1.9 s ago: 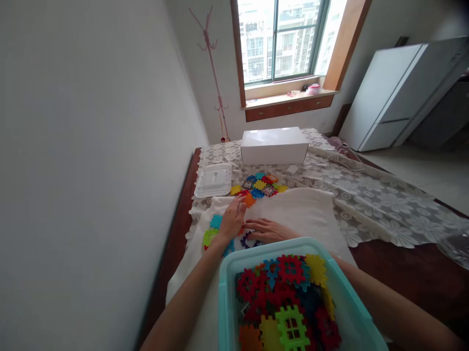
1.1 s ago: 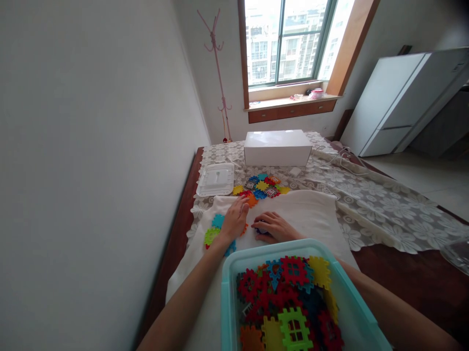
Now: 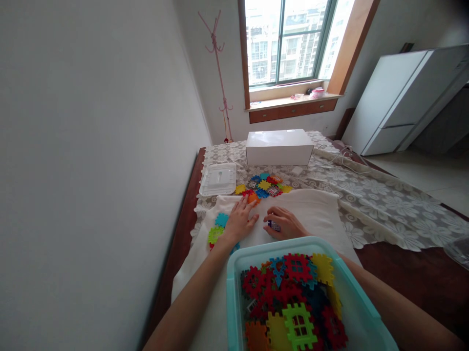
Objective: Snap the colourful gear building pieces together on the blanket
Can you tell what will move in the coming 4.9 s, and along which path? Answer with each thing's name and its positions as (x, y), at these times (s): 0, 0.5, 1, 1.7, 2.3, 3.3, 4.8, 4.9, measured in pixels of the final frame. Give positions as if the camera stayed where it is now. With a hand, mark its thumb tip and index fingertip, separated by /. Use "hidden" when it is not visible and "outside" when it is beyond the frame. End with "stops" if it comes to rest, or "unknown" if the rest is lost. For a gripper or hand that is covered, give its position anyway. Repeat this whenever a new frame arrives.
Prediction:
orange square gear piece: (253, 199) (257, 202) (259, 206) (263, 212) (266, 218) (264, 218) stops
left hand: (257, 215)/(256, 202) (256, 214)/(256, 202) (258, 218)/(259, 204) (264, 224)/(263, 206) (261, 215)/(264, 207) (249, 237)/(269, 219) (266, 221)/(269, 209) (273, 232)/(271, 211)
right hand: (265, 225)/(264, 223) (264, 231)/(264, 227) (268, 242)/(264, 229) (273, 223)/(266, 214) (268, 224)/(265, 217) (270, 221)/(266, 217) (269, 224)/(266, 216) (269, 225)/(265, 217)

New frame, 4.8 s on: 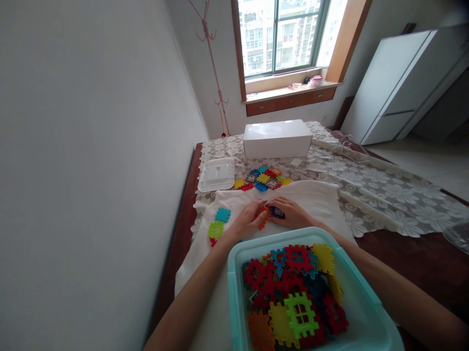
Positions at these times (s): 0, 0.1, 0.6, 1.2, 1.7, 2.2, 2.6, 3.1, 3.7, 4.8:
purple gear frame piece: (277, 212) (277, 213) (278, 212) (282, 202) (312, 228) (304, 241) stops
grey window gear piece: hidden hidden hidden (283, 205) (313, 234) (312, 259) stops
orange square gear piece: (263, 216) (262, 215) (263, 214) (266, 214) (265, 213) (262, 209) (250, 190) (300, 262) (250, 273) (250, 273)
light blue square gear piece: (223, 214) (223, 214) (223, 214) (223, 214) (223, 214) (223, 214) (223, 214) (223, 214) (223, 214) (235, 224)
left hand: (266, 214)/(268, 202) (273, 224)/(270, 204) (271, 225)/(270, 203) (269, 221)/(271, 203) (266, 220)/(270, 204) (262, 218)/(269, 203) (251, 195)/(248, 177) (307, 277)/(315, 236) (251, 219)/(244, 204) (242, 218)/(245, 211)
right hand: (269, 217)/(265, 209) (269, 218)/(265, 210) (270, 216)/(266, 210) (279, 197)/(271, 197) (338, 233)/(291, 224) (290, 187)/(283, 191) (284, 190)/(282, 196) (283, 190)/(282, 191) (280, 193)/(278, 193) (276, 200)/(274, 203)

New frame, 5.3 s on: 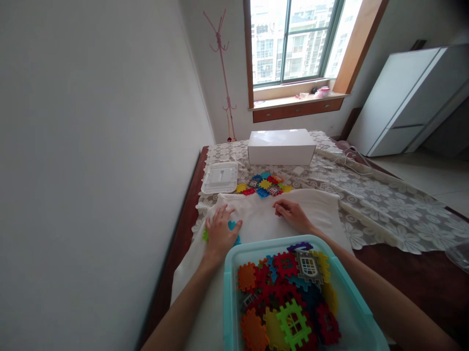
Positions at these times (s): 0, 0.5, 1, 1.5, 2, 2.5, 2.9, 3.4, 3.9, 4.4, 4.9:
light blue square gear piece: (232, 226) (231, 229) (231, 229) (238, 228) (241, 223) (244, 218) (253, 224) (260, 219) (266, 215) (295, 228) hidden
lime green window gear piece: (207, 235) (217, 227) (226, 224) (232, 222) (251, 212) (255, 219) (263, 224) (261, 231) (274, 214) (298, 224) (267, 274)
red triangular gear piece: (207, 245) (207, 245) hidden hidden hidden (246, 229) (254, 240) stops
left hand: (238, 221)/(236, 211) (212, 210)/(212, 210) (228, 229)/(223, 216) (241, 237)/(240, 221) (260, 211)/(259, 207) (237, 196)/(245, 201) (251, 200)/(261, 204) (259, 206)/(265, 212) (262, 209)/(263, 207) (271, 229)/(271, 231) (265, 216)/(267, 221)
right hand: (276, 208)/(274, 210) (276, 207)/(273, 210) (277, 205)/(275, 208) (275, 206)/(274, 209) (271, 210)/(268, 213) (264, 234)/(256, 209) (260, 236)/(254, 217) (257, 239)/(253, 225) (270, 221)/(270, 214) (309, 221)/(287, 221) (286, 201)/(281, 205)

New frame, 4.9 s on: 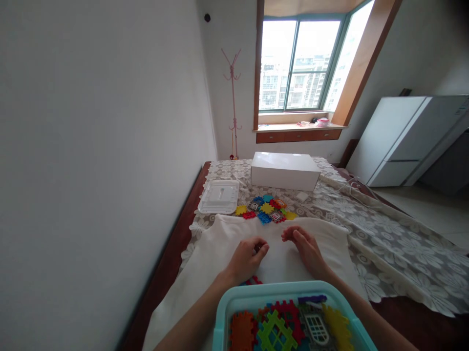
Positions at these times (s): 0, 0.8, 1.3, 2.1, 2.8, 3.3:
cluster of multicoloured gear pieces: (266, 209) (266, 206) (264, 211) (274, 229) stops
left hand: (269, 246)/(269, 251) (263, 213)/(248, 202) (277, 229)/(263, 203) (265, 215)/(255, 205) (251, 208)/(248, 196) (258, 214)/(262, 211)
right hand: (294, 230)/(286, 234) (277, 199)/(282, 193) (263, 202)/(262, 202) (260, 202)/(261, 197) (254, 206)/(257, 195) (263, 210)/(260, 202)

